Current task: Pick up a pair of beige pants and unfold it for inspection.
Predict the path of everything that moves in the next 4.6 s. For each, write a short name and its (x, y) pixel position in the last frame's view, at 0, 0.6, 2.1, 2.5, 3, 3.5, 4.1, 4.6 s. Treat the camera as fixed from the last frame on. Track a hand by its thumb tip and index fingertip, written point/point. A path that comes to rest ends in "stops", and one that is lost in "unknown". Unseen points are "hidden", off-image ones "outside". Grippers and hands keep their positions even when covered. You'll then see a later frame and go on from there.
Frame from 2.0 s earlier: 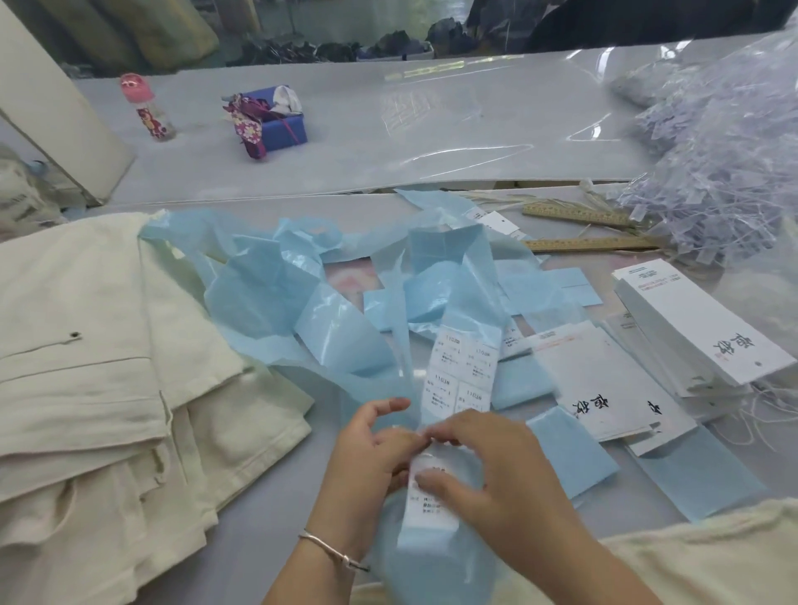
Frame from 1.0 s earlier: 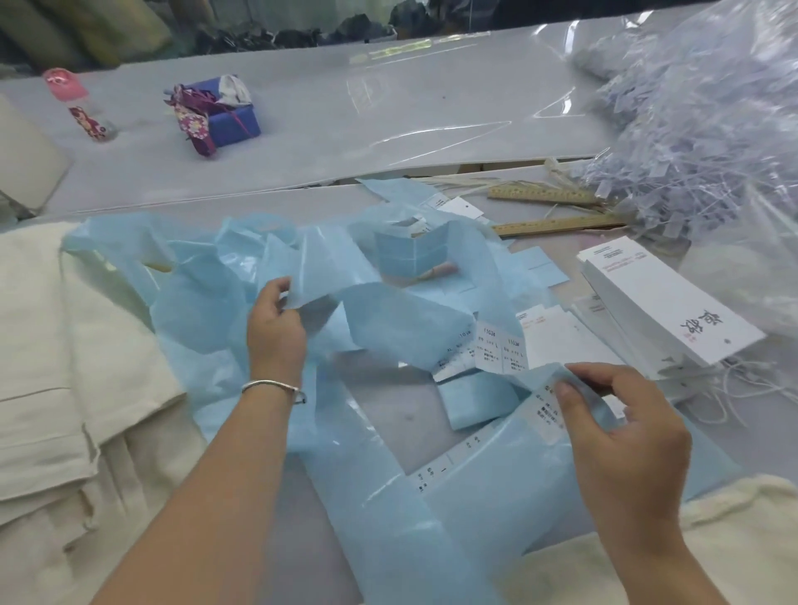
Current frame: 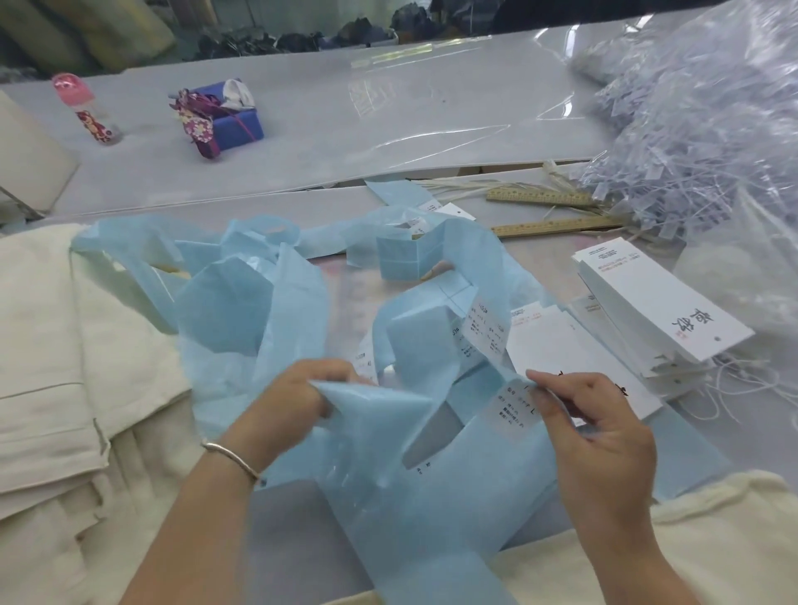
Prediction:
light blue label backing strip: (362, 387) (365, 385) (339, 372) (336, 372) (338, 377) (338, 372) (327, 357) (339, 361)
small white size sticker: (512, 409) (500, 401) (422, 482) (423, 476) (424, 496) (422, 492) (576, 401) (786, 473)
left hand: (332, 413)/(349, 406) (453, 457)/(467, 395) (421, 417)/(419, 450) (408, 419)/(416, 447) (417, 447)/(418, 456) (418, 442)/(419, 450) (256, 307)/(255, 306) (729, 513)/(692, 493)
right hand: (532, 389)/(529, 371) (527, 400)/(524, 382) (416, 463)/(420, 438) (432, 445)/(435, 428) (434, 448)/(427, 438) (443, 450)/(432, 455) (640, 442)/(610, 414) outside

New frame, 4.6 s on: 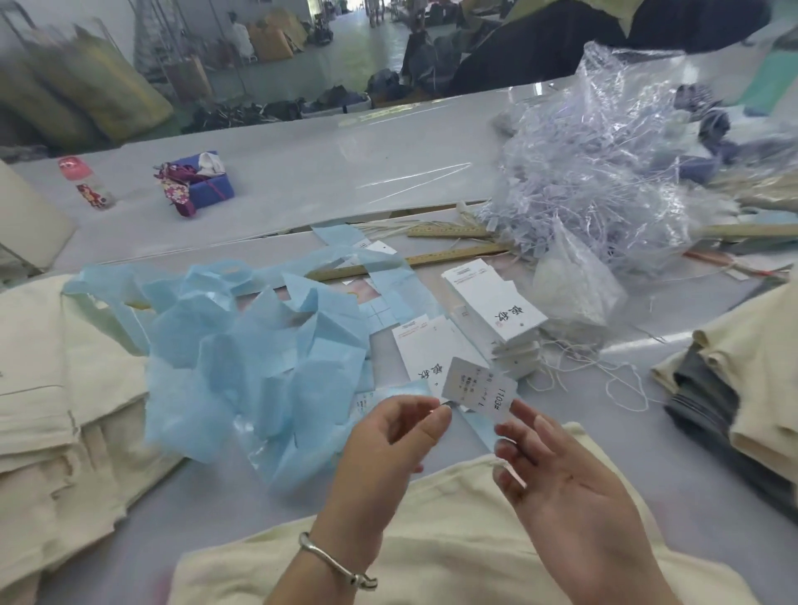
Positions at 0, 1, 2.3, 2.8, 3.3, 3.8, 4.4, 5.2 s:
small white size sticker: (480, 388) (559, 402) (603, 424) (696, 551) (721, 583) (679, 585) (702, 601) (623, 514)
white hang tag with black calligraphy: (426, 355) (444, 360) (529, 425) (704, 569) outside outside outside (634, 504)
left hand: (451, 416)/(447, 413) (432, 354)/(410, 347) (560, 467)/(561, 448) (633, 594)/(681, 553) outside/(770, 588) (661, 571)/(732, 582) (712, 586)/(698, 579) (645, 496)/(624, 487)
right hand: (532, 426)/(498, 401) (570, 417)/(586, 414) (627, 459)/(618, 446) (712, 567)/(742, 569) (719, 572)/(757, 591) (671, 583)/(712, 596) (681, 493)/(653, 548) (622, 457)/(640, 481)

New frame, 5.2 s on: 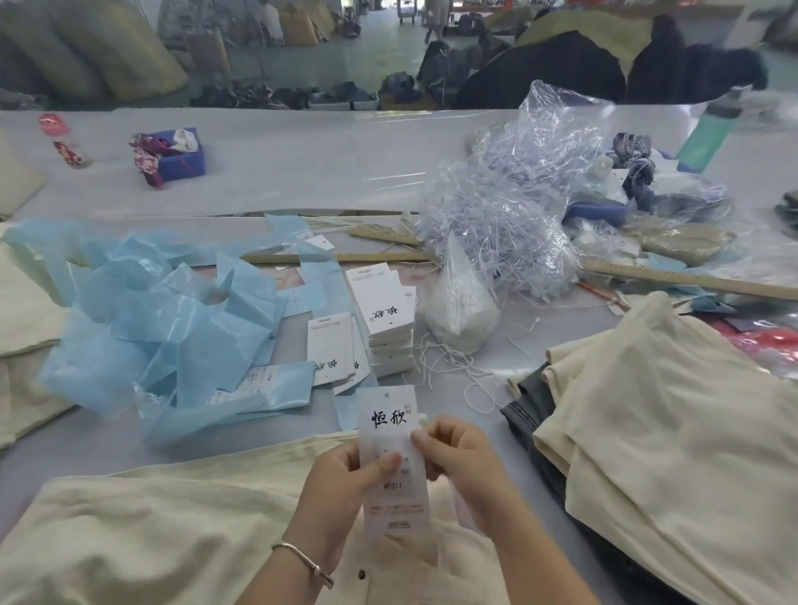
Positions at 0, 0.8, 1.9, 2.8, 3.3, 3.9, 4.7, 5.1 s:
small white size sticker: (393, 472) (366, 510) outside outside outside hidden hidden hidden
white hang tag with black calligraphy: (393, 462) (369, 502) outside outside outside outside outside outside
thin white tag string: hidden (444, 377) outside (446, 601) (501, 591) (540, 584) (448, 577) (440, 568)
beige pants: (237, 536) (237, 536) (237, 536) (237, 536) (237, 536) (237, 536) (237, 536) (232, 577)
left hand: (402, 457)/(405, 453) (359, 453)/(371, 456) outside outside/(463, 601) (492, 568)/(507, 536) (480, 558)/(495, 545) (444, 578)/(447, 559) (435, 552)/(428, 548)
right hand: (412, 431)/(417, 450) (450, 383)/(451, 389) (195, 598)/outside outside/(439, 581) (505, 598)/outside (563, 568)/(562, 589) (461, 595)/outside outside

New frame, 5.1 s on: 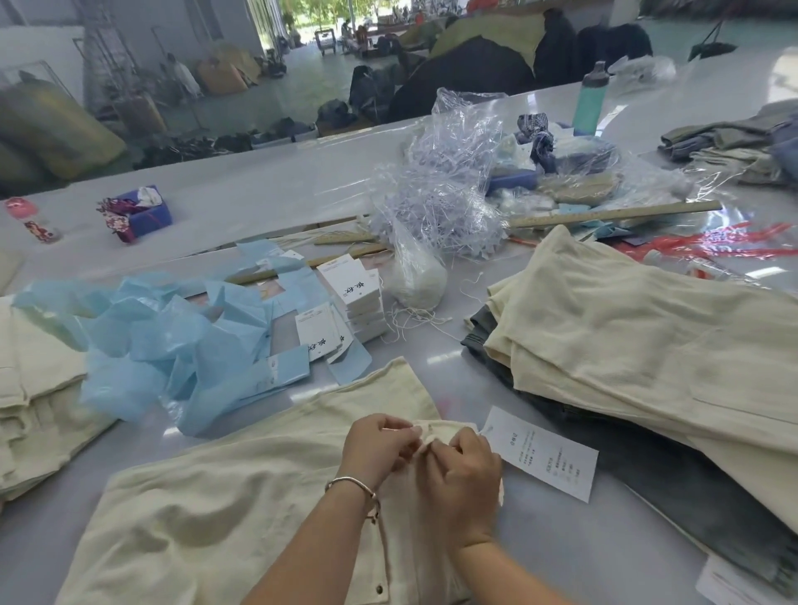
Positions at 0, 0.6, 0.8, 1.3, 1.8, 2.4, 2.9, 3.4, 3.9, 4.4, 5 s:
white hang tag with black calligraphy: (540, 454) (540, 454) (540, 454) (483, 442) (497, 437) (517, 431) (510, 420) (472, 441) (470, 446) (472, 448) (480, 449)
thin white tag string: (424, 440) (427, 441) (428, 428) (447, 420) (463, 425) (457, 445) (459, 438) (466, 429) (464, 429) (460, 429) (459, 422)
beige pants: (274, 505) (280, 485) (288, 494) stops
left hand: (419, 431)/(413, 430) (426, 428)/(417, 440) (421, 403)/(423, 419) (435, 400)/(435, 403) (431, 417)/(434, 416) (447, 433)/(451, 442) (460, 428)/(465, 436) (461, 424)/(467, 426) (463, 425)/(465, 429) (457, 421)/(453, 427) (465, 428)/(451, 422)
right hand: (431, 468)/(436, 475) (431, 452)/(431, 467) (466, 448)/(455, 440) (488, 462)/(486, 398) (489, 416)/(489, 416) (458, 449)/(458, 444) (460, 450)/(460, 449) (470, 435)/(478, 427) (470, 434)/(474, 423) (468, 432)/(470, 426) (466, 431)/(470, 414)

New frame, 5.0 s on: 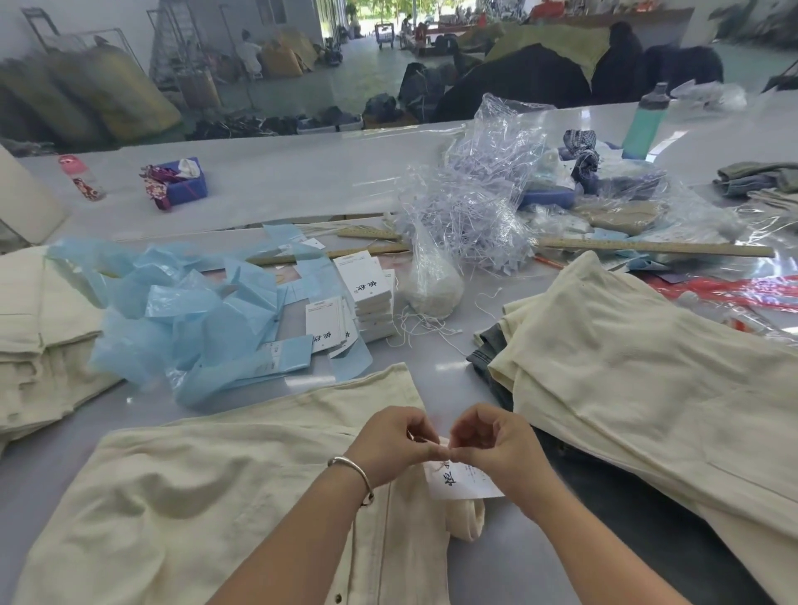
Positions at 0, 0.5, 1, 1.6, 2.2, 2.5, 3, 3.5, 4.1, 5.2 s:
white hang tag with black calligraphy: (464, 478) (470, 475) (453, 496) hidden hidden hidden hidden hidden hidden hidden
beige pants: (249, 505) (251, 529) (216, 563) outside outside (796, 415) hidden hidden hidden hidden
beige pants: (37, 302) (37, 302) (37, 302) (37, 302) (37, 302) (37, 302) (37, 302) (70, 332) (53, 308) (107, 411)
left hand: (451, 453)/(438, 444) (164, 481)/(151, 465) (97, 536)/(44, 506) (442, 353)/(402, 265) (627, 365)/(621, 368) (575, 388)/(580, 390) (6, 390)/(11, 381) outside outside outside
right hand: (451, 457)/(458, 440) (304, 487)/(315, 393) (292, 494)/(313, 463) outside (757, 431)/(765, 417) (696, 380)/(705, 386) (124, 391)/(139, 393) outside outside outside

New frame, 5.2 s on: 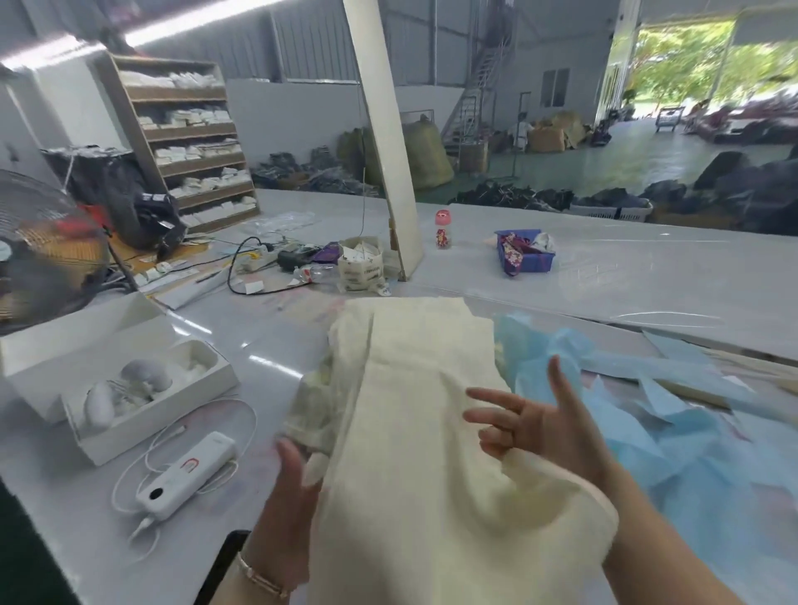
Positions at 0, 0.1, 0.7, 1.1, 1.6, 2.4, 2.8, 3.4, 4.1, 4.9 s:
beige pants: (430, 462) (455, 511) outside hidden hidden hidden hidden hidden outside outside
left hand: (308, 422)/(364, 413) (331, 444)/(407, 461) unknown
right hand: (538, 359)/(462, 398) (532, 393)/(469, 403) outside outside outside unknown

